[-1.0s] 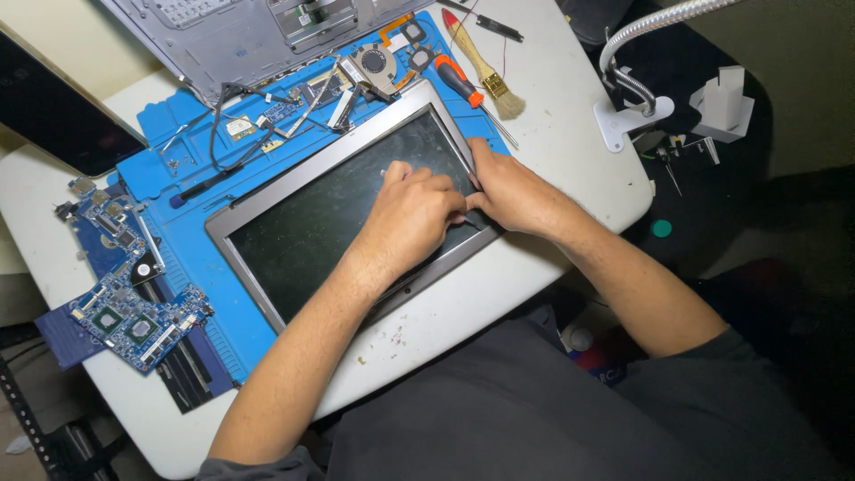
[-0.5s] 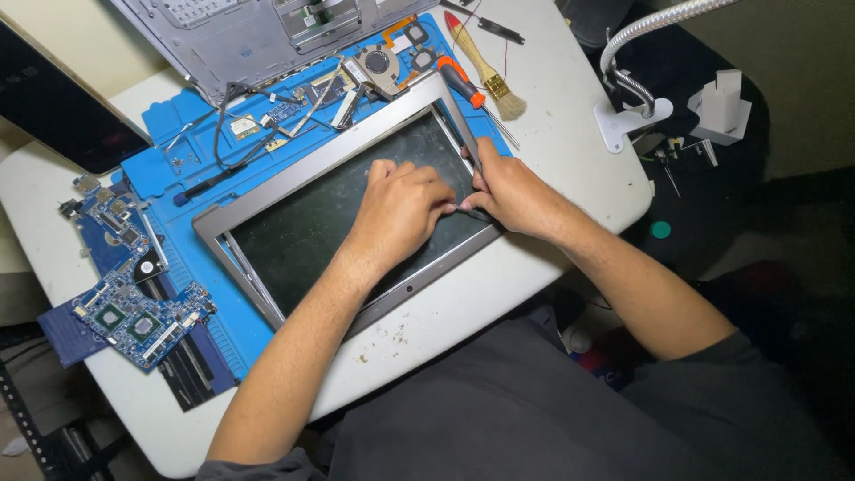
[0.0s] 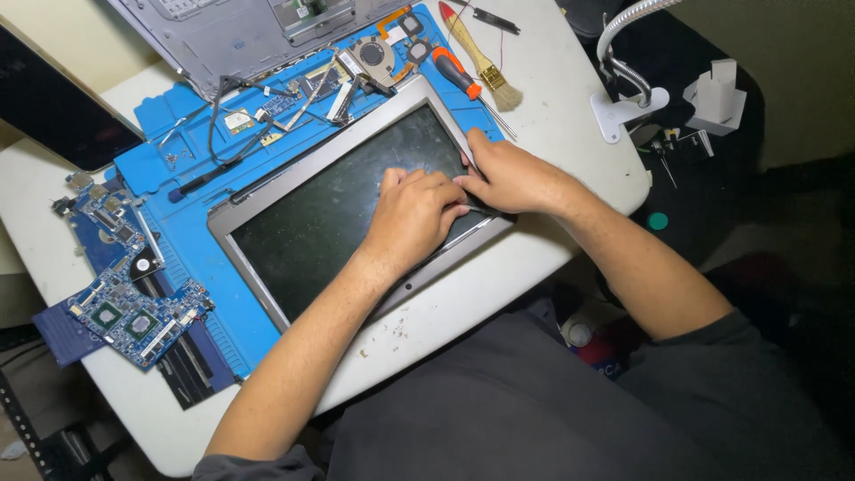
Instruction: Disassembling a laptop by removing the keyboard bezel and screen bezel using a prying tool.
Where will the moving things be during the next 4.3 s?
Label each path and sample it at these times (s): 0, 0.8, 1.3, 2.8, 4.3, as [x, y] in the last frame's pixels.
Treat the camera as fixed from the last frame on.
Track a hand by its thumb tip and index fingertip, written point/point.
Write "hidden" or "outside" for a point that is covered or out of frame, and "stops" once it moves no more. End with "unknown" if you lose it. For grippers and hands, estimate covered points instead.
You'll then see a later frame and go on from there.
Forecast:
gray Acer screen bezel: [358, 203] [364, 210] outside outside outside
thin metal prying tool: [478, 208] [500, 121] outside hidden [488, 156]
left hand: [463, 213]/[459, 208] [251, 300]/[235, 282] [108, 71]/[122, 67] [159, 22]/[147, 16] [422, 197]/[420, 186]
right hand: [462, 184]/[475, 167] [531, 144]/[521, 168] outside outside [526, 190]/[516, 189]

